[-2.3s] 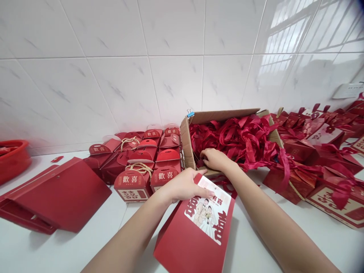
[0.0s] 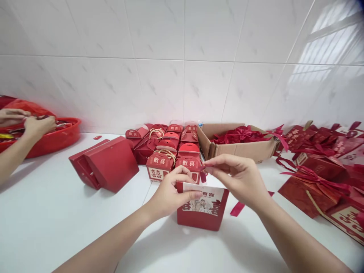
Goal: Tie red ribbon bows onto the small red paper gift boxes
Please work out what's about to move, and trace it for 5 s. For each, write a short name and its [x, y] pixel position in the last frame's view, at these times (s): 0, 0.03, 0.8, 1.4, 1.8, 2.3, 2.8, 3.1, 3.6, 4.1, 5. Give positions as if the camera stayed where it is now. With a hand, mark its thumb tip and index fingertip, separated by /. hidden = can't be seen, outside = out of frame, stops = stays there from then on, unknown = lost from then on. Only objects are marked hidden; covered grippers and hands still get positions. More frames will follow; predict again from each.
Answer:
red gift box with white wedding-couple flap: [201, 207] [200, 207] [206, 211] [208, 220] [207, 225] [210, 222] [208, 225] [209, 220] [199, 210] [197, 207] [196, 208]
short dark red strap handle: [203, 171] [200, 174] [197, 178] [198, 183] [196, 185] [197, 182] [193, 183] [191, 183] [196, 177] [199, 177] [196, 178]
left hand: [202, 193]/[197, 192] [200, 192]/[197, 191] [192, 182]/[196, 181] [194, 185]/[197, 195] [193, 184]/[195, 195] [193, 187]/[197, 193] [193, 187]/[189, 202] [192, 188]/[192, 196] [194, 187]/[186, 182] [191, 190]/[184, 186] [193, 191]/[185, 186]
right hand: [209, 169]/[205, 168] [207, 172]/[203, 171] [205, 179]/[200, 177] [204, 186]/[198, 184] [204, 187]/[199, 187] [204, 185]/[201, 184] [204, 191]/[197, 191] [203, 187]/[199, 186] [203, 181]/[202, 178] [203, 178]/[205, 177] [200, 178]/[196, 182]

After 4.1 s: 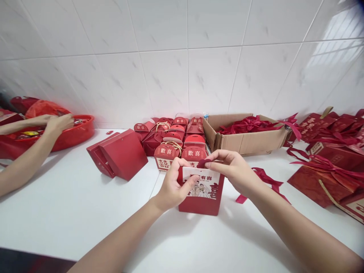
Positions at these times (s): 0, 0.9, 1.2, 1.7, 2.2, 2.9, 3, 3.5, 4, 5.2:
red gift box with white wedding-couple flap: [201, 191] [200, 191] [200, 192] [200, 193] [198, 192] [196, 196] [197, 195] [196, 195] [198, 197] [206, 198]
short dark red strap handle: [202, 163] [200, 164] [200, 165] [200, 166] [200, 168] [196, 169] [196, 168] [165, 185] [168, 165] [192, 166]
left hand: [195, 175]/[188, 172] [197, 176]/[189, 172] [197, 177]/[189, 172] [197, 178]/[189, 173] [195, 177]/[189, 168] [194, 182]/[195, 177] [193, 184]/[194, 180] [172, 188]/[174, 179] [166, 166]/[153, 158] [194, 178]/[199, 175]
right hand: [206, 164]/[209, 164] [203, 164]/[200, 168] [203, 166]/[200, 168] [203, 168]/[204, 174] [201, 175]/[198, 170] [202, 174]/[196, 167] [202, 173]/[197, 166] [204, 174]/[198, 167] [204, 174]/[199, 170] [205, 173]/[202, 168]

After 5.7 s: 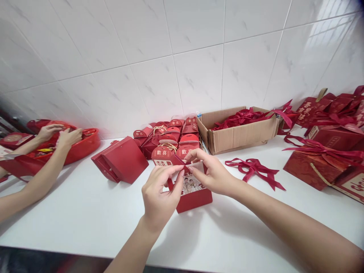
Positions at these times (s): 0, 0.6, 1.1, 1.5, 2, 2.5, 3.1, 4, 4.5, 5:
red gift box with white wedding-couple flap: [193, 190] [193, 189] [191, 188] [199, 193] [201, 197] [197, 191] [196, 191] [284, 105] [325, 132] [325, 132]
short dark red strap handle: [179, 162] [179, 162] [179, 160] [186, 152] [185, 154] [183, 156] [185, 160] [298, 59] hidden hidden
left hand: [180, 174]/[184, 170] [181, 173]/[185, 170] [184, 168]/[182, 160] [194, 161]/[194, 162] [194, 161]/[192, 167] [191, 163]/[193, 163] [191, 166]/[193, 162] [182, 156]/[177, 142] [180, 162]/[182, 151] [164, 164]/[170, 161]
right hand: [192, 169]/[187, 164] [190, 168]/[187, 163] [192, 170]/[188, 160] [196, 159]/[195, 152] [194, 161]/[194, 155] [193, 160]/[198, 152] [192, 161]/[203, 156] [296, 96]/[298, 91] [351, 109]/[354, 106] [247, 112]/[246, 101]

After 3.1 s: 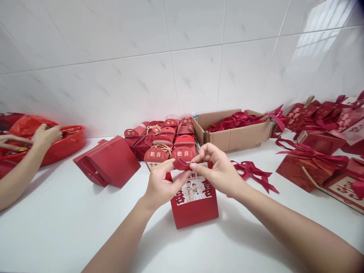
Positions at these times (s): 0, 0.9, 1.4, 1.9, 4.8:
red gift box with white wedding-couple flap: [193, 197] [282, 110] [315, 132] stops
short dark red strap handle: [182, 164] [300, 64] hidden hidden hidden
left hand: [189, 170]/[190, 166] [178, 160]/[173, 144] [176, 165]/[178, 154] [159, 168]/[164, 165] [219, 164]/[222, 165]
right hand: [190, 166]/[202, 160] [296, 101]/[297, 96] [339, 116]/[341, 114] [245, 115]/[244, 104] unknown

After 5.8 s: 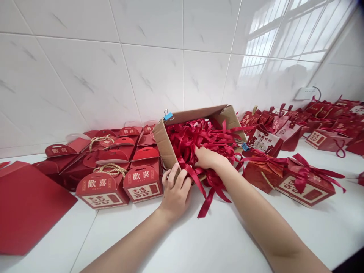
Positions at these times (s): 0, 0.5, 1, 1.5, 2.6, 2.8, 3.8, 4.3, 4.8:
bunch of red ribbon bows: [215, 149] [218, 147] [217, 147] [210, 155] [211, 151] [207, 150] stops
plain red gift box: [30, 207] [30, 207] [30, 207] [30, 207] [30, 207] [30, 207] [30, 207] [12, 223] outside
left hand: [187, 184]/[191, 181] [187, 184]/[191, 180] [186, 183]/[190, 180] [187, 184]/[191, 180] [185, 184]/[190, 176] [186, 188]/[196, 175] [69, 238]/[42, 219] outside unknown

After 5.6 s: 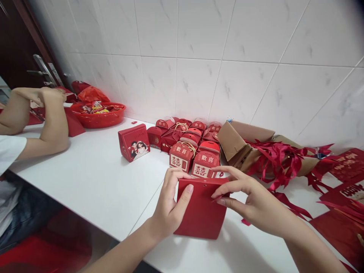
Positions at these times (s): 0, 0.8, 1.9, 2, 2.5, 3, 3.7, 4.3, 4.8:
plain red gift box: [202, 208] [204, 212] [203, 213] [204, 205] [208, 187] [212, 190] [205, 200] [204, 199] [202, 205]
dark red strap handle with shaped end: [219, 197] [210, 196] [216, 205] [221, 209] [226, 218] [228, 229] [241, 217] [215, 200] [210, 191]
left hand: [187, 186]/[190, 181] [193, 195]/[194, 192] [193, 203]/[195, 200] [195, 200]/[196, 197] [210, 208]/[218, 211] [204, 209]/[224, 222] [202, 206]/[190, 169] [198, 187]/[189, 163] [197, 188]/[201, 182]
right hand: [220, 198]/[213, 203] [210, 197]/[209, 196] [224, 209]/[221, 214] [227, 205]/[223, 210] [227, 217]/[227, 218] [230, 225]/[230, 227] [246, 215]/[246, 224] [219, 197]/[215, 204] [213, 188]/[209, 192]

